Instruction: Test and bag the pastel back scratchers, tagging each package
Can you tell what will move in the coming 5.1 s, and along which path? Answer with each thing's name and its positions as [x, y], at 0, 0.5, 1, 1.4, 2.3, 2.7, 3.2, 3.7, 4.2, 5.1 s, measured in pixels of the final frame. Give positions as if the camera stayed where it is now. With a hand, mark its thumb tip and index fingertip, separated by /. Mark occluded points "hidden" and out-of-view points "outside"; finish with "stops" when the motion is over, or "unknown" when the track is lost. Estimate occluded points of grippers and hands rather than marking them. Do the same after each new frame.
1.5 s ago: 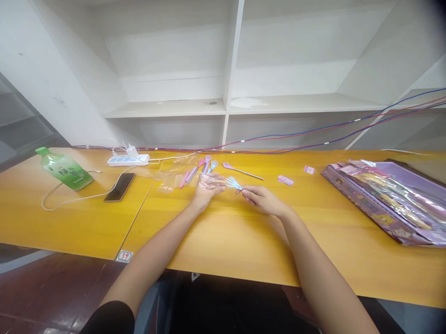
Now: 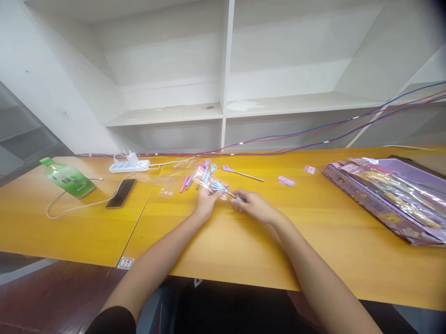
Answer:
blue back scratcher: [231, 195] [220, 190] [211, 187] [210, 182] [213, 186] [217, 186] [214, 184] [217, 181] [221, 180] [222, 178]
clear plastic bag: [210, 182] [207, 185] [203, 184] [203, 174] [208, 185] [215, 182] [212, 182] [216, 179] [219, 176] [218, 172]
left hand: [224, 189]/[220, 183] [227, 194]/[222, 188] [218, 186]/[211, 182] [237, 204]/[231, 195] [226, 191]/[231, 197] [221, 186]/[221, 192] [223, 189]/[220, 190] [229, 194]/[226, 190] [232, 199]/[231, 189] [232, 200]/[231, 189]
right hand: [232, 200]/[233, 201] [231, 198]/[230, 202] [232, 198]/[232, 195] [228, 202]/[230, 202] [229, 199]/[230, 194] [227, 203]/[227, 197] [230, 209]/[225, 206] [229, 202]/[230, 203] [230, 200]/[233, 201] [229, 195]/[236, 202]

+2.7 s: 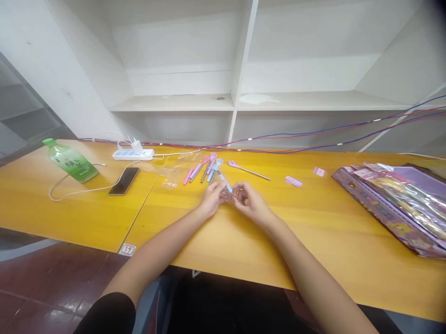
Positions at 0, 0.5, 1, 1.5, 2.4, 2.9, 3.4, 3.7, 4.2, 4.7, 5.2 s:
blue back scratcher: [223, 180] [219, 178] [223, 175] [228, 174] [229, 172] [229, 171] [232, 174] [240, 180] [240, 215] [239, 221] [241, 222]
clear plastic bag: [221, 176] [218, 176] [222, 172] [226, 170] [225, 166] [227, 167] [231, 170] [238, 175] [238, 210] [238, 218] [239, 219]
left hand: [227, 181]/[226, 187] [229, 184]/[225, 185] [235, 190]/[231, 185] [238, 195]/[236, 184] [238, 195]/[236, 184] [237, 193]/[235, 189] [238, 196]/[240, 189] [241, 206]/[244, 196] [230, 183]/[229, 176] [225, 182]/[226, 177] [223, 179]/[221, 181]
right hand: [232, 199]/[232, 192] [235, 204]/[230, 201] [234, 198]/[235, 198] [235, 195]/[238, 197] [235, 191]/[241, 197] [238, 188]/[241, 198] [238, 192]/[239, 201] [244, 186]/[249, 198] [231, 195]/[235, 200] [226, 203]/[231, 205] [226, 202]/[232, 206]

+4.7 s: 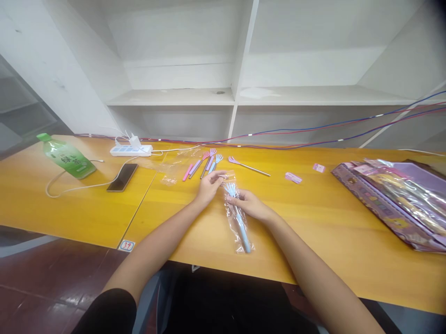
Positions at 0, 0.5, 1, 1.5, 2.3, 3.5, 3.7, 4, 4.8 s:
blue back scratcher: [238, 217] [240, 218] [241, 222] [250, 233] [250, 230] [246, 231] [245, 230] [232, 229] [223, 229]
clear plastic bag: [238, 213] [238, 215] [239, 219] [248, 230] [248, 227] [245, 225] [244, 224] [230, 224] [224, 222]
pink label tag: [293, 177] [293, 177] [293, 177] [293, 177] [293, 177] [293, 177] [295, 176] [297, 173] [279, 165]
left hand: [224, 178]/[226, 173] [222, 176]/[220, 177] [218, 172]/[213, 174] [225, 182]/[225, 186] [230, 180]/[230, 180] [238, 192]/[237, 175] [237, 191]/[238, 174] [233, 191]/[237, 175] [228, 180]/[240, 177]
right hand: [226, 199]/[230, 201] [226, 198]/[232, 202] [226, 198]/[226, 198] [231, 189]/[234, 185] [234, 186]/[234, 187] [296, 173]/[302, 173] unknown

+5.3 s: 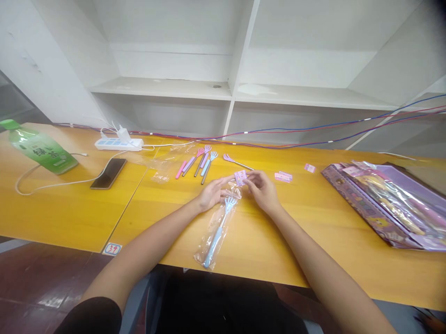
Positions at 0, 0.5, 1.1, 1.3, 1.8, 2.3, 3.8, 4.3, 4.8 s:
blue back scratcher: [219, 232] [219, 232] [217, 231] [217, 229] [216, 230] [217, 229] [224, 234] [229, 231] [238, 221]
clear plastic bag: [218, 227] [218, 227] [217, 225] [216, 223] [215, 225] [216, 224] [222, 229] [227, 228] [236, 217]
pink label tag: [240, 177] [237, 186] [234, 187] [231, 187] [232, 189] [237, 187] [236, 184] [235, 185] [231, 177]
left hand: [223, 177]/[236, 176] [223, 178]/[238, 176] [222, 177]/[236, 173] [221, 177]/[234, 171] [223, 178]/[236, 172] [236, 191]/[233, 172] [231, 187]/[221, 186] [226, 185]/[220, 185] [227, 184]/[230, 181]
right hand: [245, 180]/[246, 175] [243, 183]/[238, 180] [245, 184]/[234, 184] [247, 183]/[237, 185] [241, 188]/[231, 185] [239, 184]/[238, 179] [229, 188]/[233, 190] [234, 187]/[236, 193] [239, 180]/[236, 178]

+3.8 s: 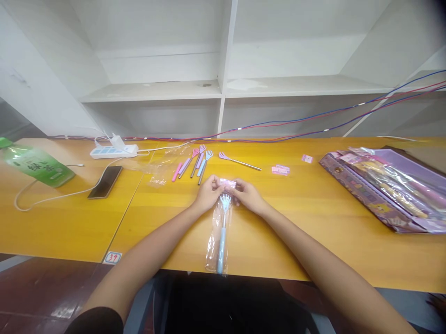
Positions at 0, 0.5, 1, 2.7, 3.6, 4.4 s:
blue back scratcher: [223, 234] [228, 231] [236, 219] hidden hidden hidden
clear plastic bag: [221, 229] [226, 227] [235, 215] hidden hidden hidden
purple-headed telescopic back scratcher: [240, 162] [240, 162] [240, 162] [240, 162] [235, 172] [238, 161]
left hand: [227, 186]/[217, 186] [222, 184]/[217, 185] [223, 183]/[226, 180] [227, 196]/[231, 196] [200, 170]/[203, 162] [199, 171]/[201, 166]
right hand: [225, 187]/[230, 189] [230, 186]/[233, 191] [234, 178]/[232, 177] unknown

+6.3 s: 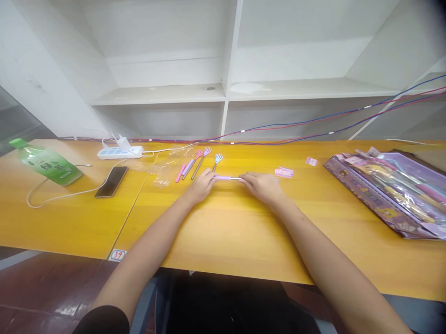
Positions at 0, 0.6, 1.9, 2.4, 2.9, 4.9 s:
purple-headed telescopic back scratcher: [238, 179] [241, 174] [230, 183] [229, 166] [240, 177] [241, 186]
left hand: [217, 179]/[219, 178] [213, 176]/[214, 173] [223, 185]/[220, 185] [205, 168]/[204, 171] [150, 171]/[151, 175] [157, 181]/[157, 184]
right hand: [240, 180]/[240, 179] [250, 176]/[247, 177] [234, 184]/[233, 186] [243, 167]/[243, 172] [329, 183]/[337, 192] [317, 187]/[323, 196]

